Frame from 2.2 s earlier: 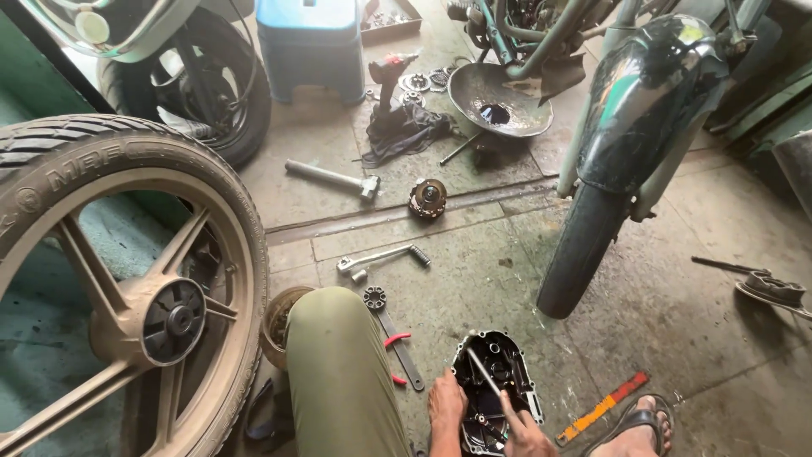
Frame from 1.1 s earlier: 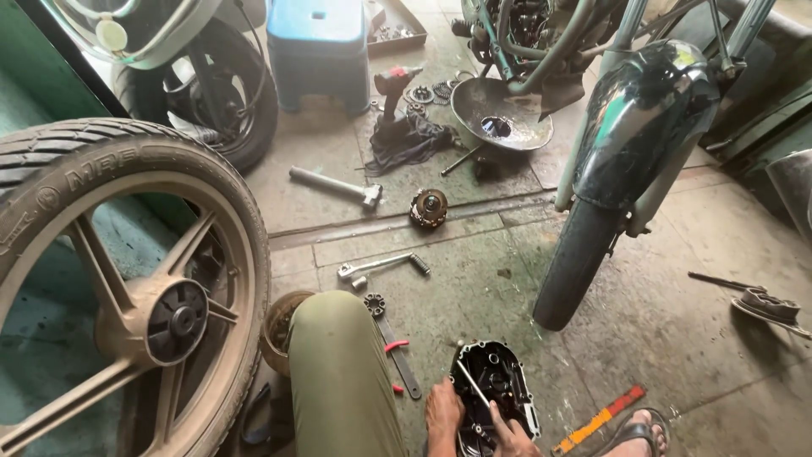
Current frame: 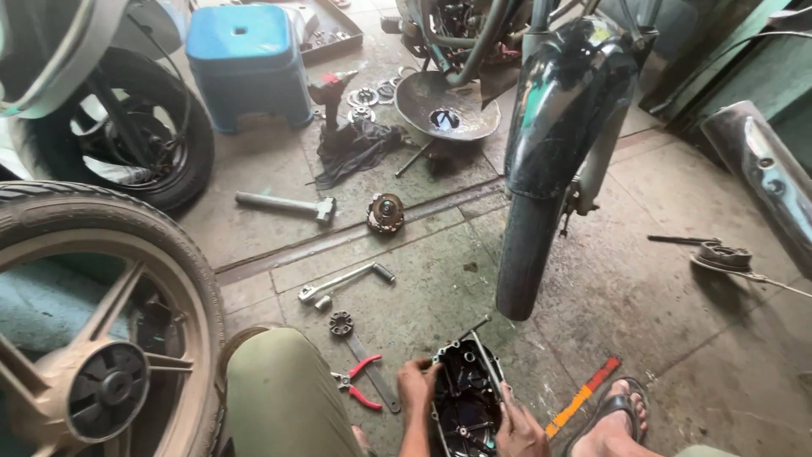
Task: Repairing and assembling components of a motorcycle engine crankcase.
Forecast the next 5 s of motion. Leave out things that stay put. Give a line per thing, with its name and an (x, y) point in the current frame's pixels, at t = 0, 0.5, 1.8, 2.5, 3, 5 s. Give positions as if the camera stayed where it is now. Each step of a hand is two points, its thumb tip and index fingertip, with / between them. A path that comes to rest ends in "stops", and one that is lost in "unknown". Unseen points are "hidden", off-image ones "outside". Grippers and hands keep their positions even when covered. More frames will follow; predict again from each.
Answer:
steel T-handle socket wrench: (491, 369) (486, 375) (524, 378) (569, 377) (571, 378) (584, 317)
right hand: (505, 408)/(506, 380) (499, 414)/(498, 386) (534, 409)/(536, 387) (567, 410)/(574, 396) (567, 406)/(575, 394) unknown

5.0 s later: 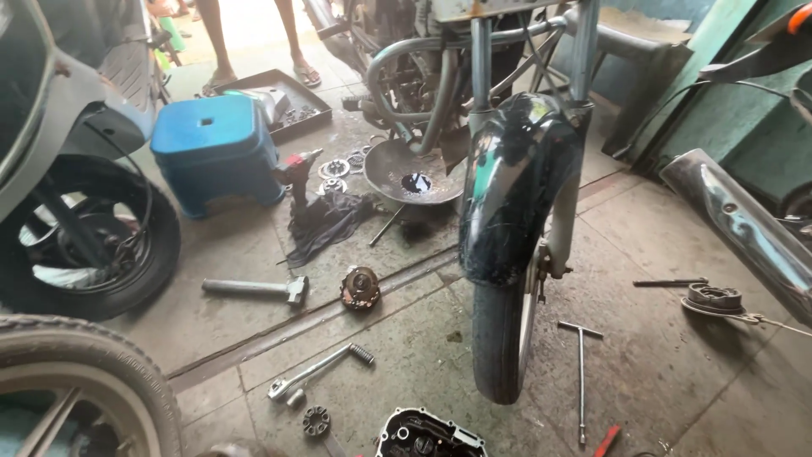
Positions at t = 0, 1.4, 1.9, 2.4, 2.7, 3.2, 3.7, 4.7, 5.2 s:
black crankcase cover: (431, 442) outside outside outside outside outside outside outside outside

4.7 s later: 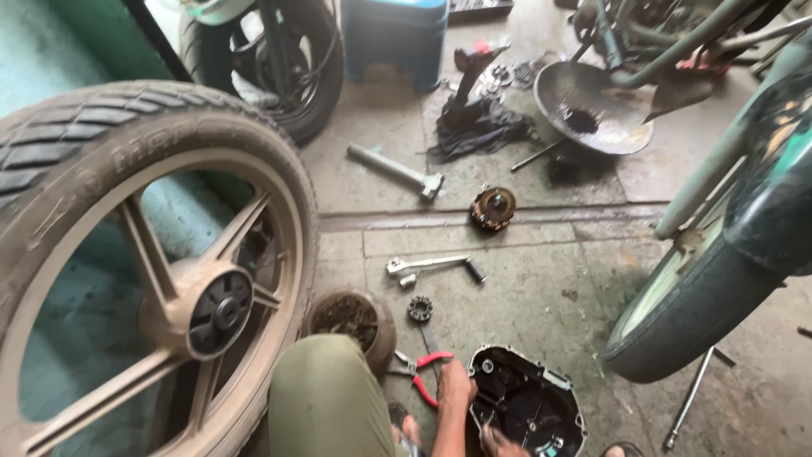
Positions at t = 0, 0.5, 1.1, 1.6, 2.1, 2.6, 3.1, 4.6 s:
right hand: (485, 433)/(482, 419) (480, 440)/(473, 415) (476, 433)/(471, 405) (484, 438)/(480, 407) (481, 446)/(476, 421) (477, 435)/(474, 413) (477, 446)/(477, 425) (466, 442)/(461, 414)

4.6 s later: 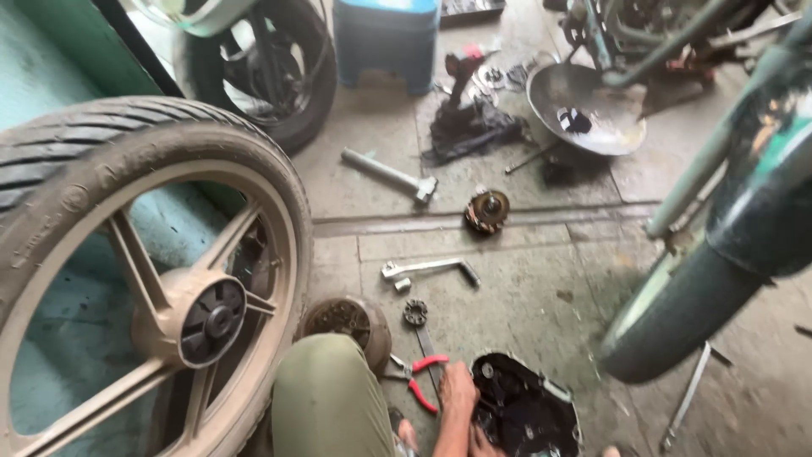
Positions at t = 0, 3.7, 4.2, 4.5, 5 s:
black crankcase cover: (525, 409) (520, 408) (510, 409) (498, 403) (498, 418)
orange and red hacksaw blade: hidden hidden (691, 456) outside outside
left hand: (465, 376)/(466, 375) (461, 374)/(462, 377) (478, 415)/(450, 401) (465, 420)/(449, 399) (460, 417)/(443, 391)
right hand: (468, 439)/(463, 412) (488, 435)/(493, 431) (681, 378)/(699, 369) (711, 432)/(713, 424) (650, 403)/(658, 417)

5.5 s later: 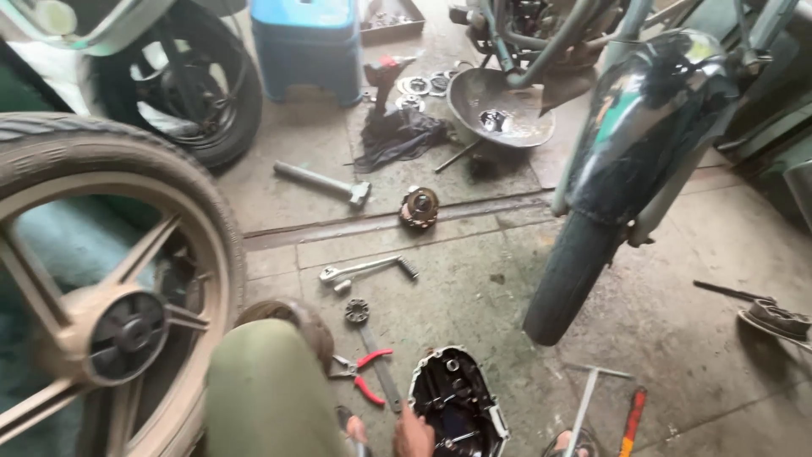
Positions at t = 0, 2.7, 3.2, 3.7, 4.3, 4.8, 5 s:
steel T-handle socket wrench: (581, 415) hidden hidden (649, 405) (621, 358) (622, 379) (622, 379)
left hand: (425, 413)/(405, 393) (427, 409)/(420, 395) (429, 385)/(419, 379) (419, 379)/(416, 379) (415, 374)/(405, 374) (409, 378)/(400, 377) (376, 381)/(374, 388)

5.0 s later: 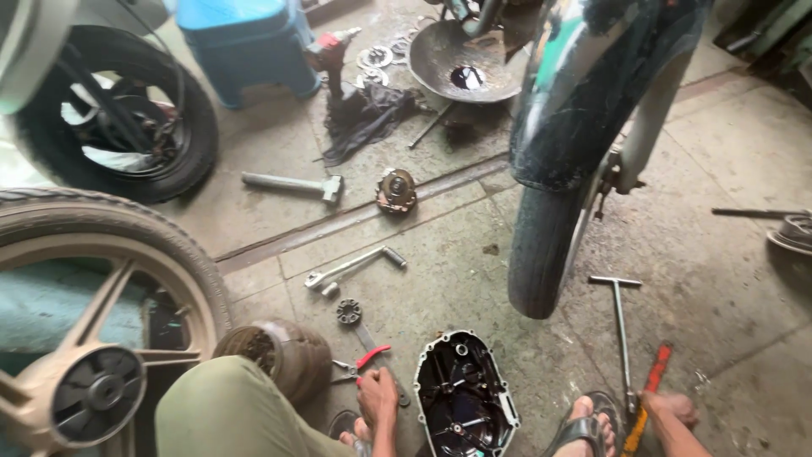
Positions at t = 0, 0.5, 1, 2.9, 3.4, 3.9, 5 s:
black crankcase cover: (464, 395) (465, 394) (468, 399) hidden (472, 386) (477, 379) (482, 384)
orange and red hacksaw blade: (647, 400) (651, 418) outside hidden (564, 456) outside outside
left hand: (385, 370)/(386, 376) (431, 405)/(410, 395) (427, 419)/(421, 419) unknown
right hand: (640, 393)/(660, 406) (650, 377)/(672, 365) (629, 373)/(614, 347) unknown

